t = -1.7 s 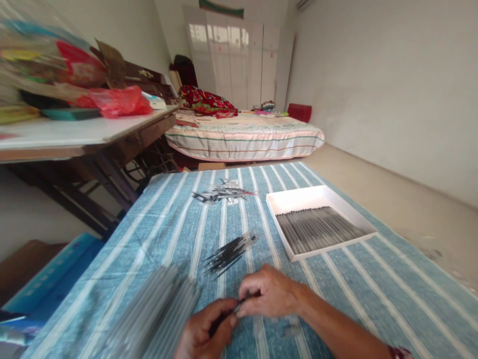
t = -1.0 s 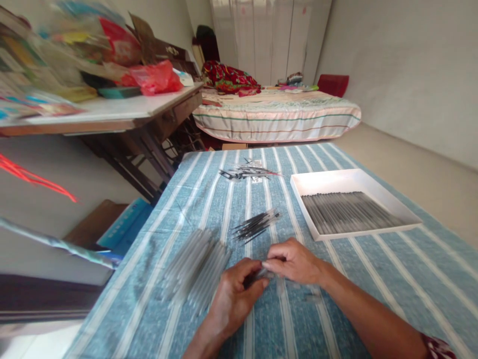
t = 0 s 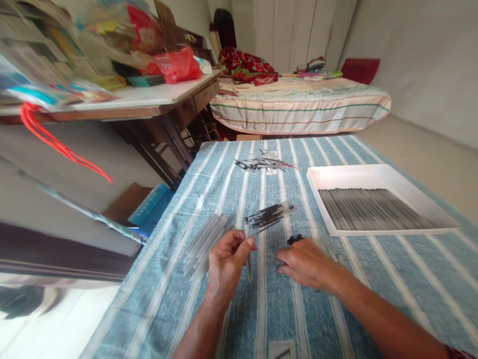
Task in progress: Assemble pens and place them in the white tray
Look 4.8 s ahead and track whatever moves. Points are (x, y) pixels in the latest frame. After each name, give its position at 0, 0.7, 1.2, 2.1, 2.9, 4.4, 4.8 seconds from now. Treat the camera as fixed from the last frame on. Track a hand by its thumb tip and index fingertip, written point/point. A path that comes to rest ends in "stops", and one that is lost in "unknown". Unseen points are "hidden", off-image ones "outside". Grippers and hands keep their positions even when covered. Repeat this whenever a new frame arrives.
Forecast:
translucent grey pen: (248, 249) (253, 250) (250, 244) (259, 241) (381, 200) hidden hidden
left hand: (254, 239)/(250, 243) (250, 238)/(246, 239) (248, 236)/(244, 239) (265, 241)/(263, 239) (266, 244)/(263, 242) (239, 249)/(238, 251) (240, 248)/(238, 253)
right hand: (281, 269)/(287, 268) (274, 271)/(278, 277) (272, 261)/(276, 269) (277, 258)/(283, 264) (385, 207)/(386, 211) unknown

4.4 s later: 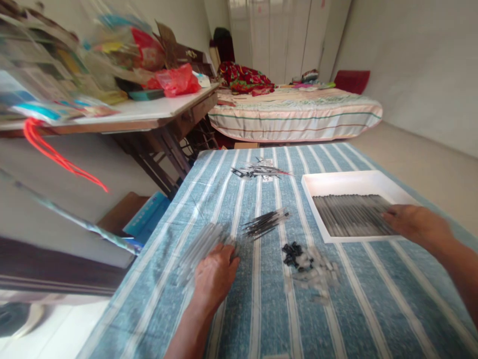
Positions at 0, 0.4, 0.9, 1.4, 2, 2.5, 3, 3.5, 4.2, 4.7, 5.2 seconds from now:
translucent grey pen barrel: hidden hidden (243, 256) (248, 251) (245, 253) (246, 256) (248, 258) (249, 261) (245, 258) (247, 258) (252, 261)
thin black pen refill: hidden hidden hidden hidden (265, 239) (270, 241) (269, 244) (265, 250) hidden hidden hidden
left hand: (234, 258)/(234, 260) (235, 257)/(234, 263) (245, 261)/(243, 268) (252, 255)/(251, 262) (250, 255)/(249, 256) (250, 259)/(256, 248) (252, 261)/(260, 251) (256, 264)/(265, 257) (254, 257)/(257, 239) (257, 259)/(260, 244) (262, 264)/(266, 249)

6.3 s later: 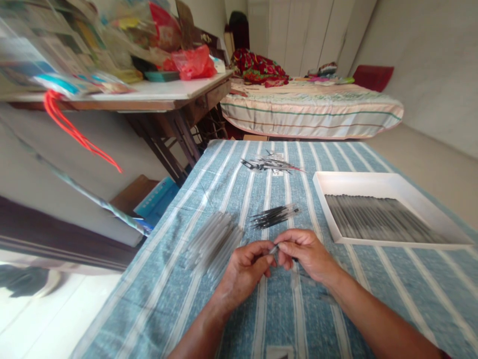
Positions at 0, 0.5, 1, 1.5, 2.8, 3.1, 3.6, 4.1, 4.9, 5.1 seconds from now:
translucent grey pen barrel: (267, 254) (269, 256) (271, 258) (273, 260) (273, 258) (275, 258) (268, 254) (257, 255) (255, 246) (255, 246)
small black pen tip: (276, 246) (278, 249) (280, 250) hidden hidden hidden (278, 242) (265, 230) (232, 226) (230, 228)
left hand: (275, 258)/(280, 251) (276, 261)/(283, 260) (275, 264)/(283, 262) (277, 266)/(283, 265) (277, 265)/(281, 266) (276, 262)/(281, 264) (271, 257)/(270, 262) (267, 247)/(260, 255) (253, 235)/(251, 235) (252, 235)/(251, 238)
right hand: (279, 246)/(274, 246) (280, 251)/(278, 253) (279, 252)/(281, 255) (278, 250)/(288, 263) (280, 253)/(289, 263) (282, 249)/(293, 260) (306, 247)/(308, 252) (320, 261)/(311, 260) (295, 276)/(298, 273) (290, 277)/(294, 274)

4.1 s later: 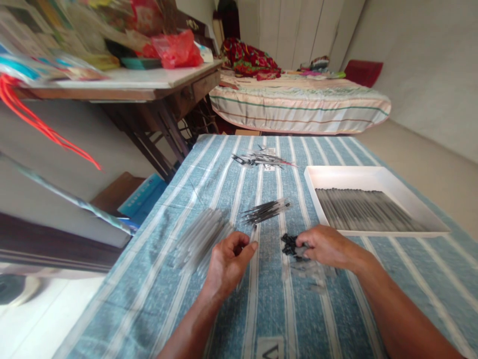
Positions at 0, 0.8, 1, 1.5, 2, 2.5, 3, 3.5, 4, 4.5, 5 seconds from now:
translucent grey pen barrel: (247, 251) (244, 243) (244, 243) (247, 244) (246, 242) (247, 242) (243, 236) (308, 203) (377, 201) (378, 202) hidden
small black pen tip: (255, 226) (220, 224) (218, 226) (219, 226) (218, 224) (218, 227) (220, 223) hidden hidden hidden hidden
small translucent pen cap: hidden (278, 266) (276, 264) (274, 262) (269, 255) (269, 253) (262, 246) hidden hidden hidden hidden
left hand: (257, 244)/(250, 252) (242, 232)/(240, 232) (241, 232)/(240, 235) (242, 233)/(241, 237) (242, 232)/(240, 234) (243, 233)/(241, 235) (247, 230)/(243, 231) (258, 235)/(254, 231) (263, 242)/(259, 239) (265, 243)/(261, 240) (253, 236)/(250, 234)
right hand: (310, 254)/(302, 254) (285, 271)/(288, 268) (280, 272)/(284, 269) (275, 269)/(280, 266) (270, 261)/(278, 264) (271, 258)/(277, 264) (264, 251)/(270, 258) (319, 215)/(320, 223) (382, 208)/(384, 214) (381, 208)/(388, 218) (380, 209)/(388, 220)

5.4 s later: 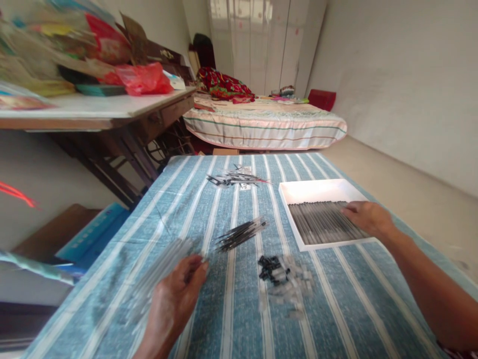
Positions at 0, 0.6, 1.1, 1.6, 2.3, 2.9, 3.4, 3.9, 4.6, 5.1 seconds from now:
translucent grey pen barrel: hidden hidden hidden hidden (204, 282) (214, 311) (213, 315) (208, 316) (219, 289) (222, 293)
left hand: (208, 267)/(204, 261) (211, 270)/(208, 263) (190, 265)/(188, 262) (202, 282)/(203, 280) (219, 274)/(218, 279) (225, 279)/(225, 274) (227, 280)/(227, 274) (226, 281)/(226, 276) (231, 285)/(233, 281) (234, 293)/(236, 287)
right hand: (340, 210)/(343, 215) (296, 202)/(303, 210) (300, 208)/(302, 213) unknown

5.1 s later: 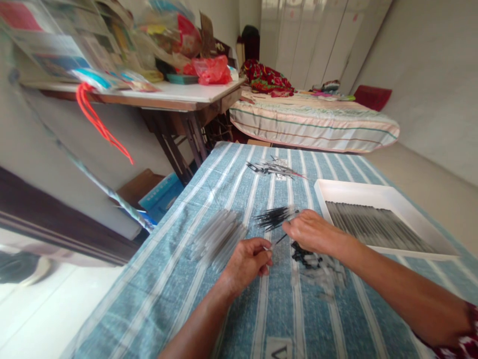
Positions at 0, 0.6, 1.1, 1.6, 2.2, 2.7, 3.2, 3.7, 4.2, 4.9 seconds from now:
translucent grey pen barrel: (264, 252) (265, 245) (264, 245) (265, 250) (268, 253) (272, 258) (275, 261) stops
left hand: (274, 254)/(274, 251) (276, 246)/(276, 242) (275, 247)/(278, 236) (277, 252)/(283, 239) (280, 256)/(286, 248) (284, 263)/(288, 253) (285, 266)/(290, 257) (283, 270)/(290, 273) (283, 270)/(287, 272) (285, 266)/(287, 265)
right hand: (298, 230)/(293, 233) (291, 248)/(289, 252) (302, 270)/(301, 276) (301, 255)/(298, 259) (299, 254)/(299, 259) (295, 255)/(292, 255) (292, 255)/(287, 258) (291, 261)/(288, 267) (289, 262)/(285, 263) (287, 258)/(290, 264)

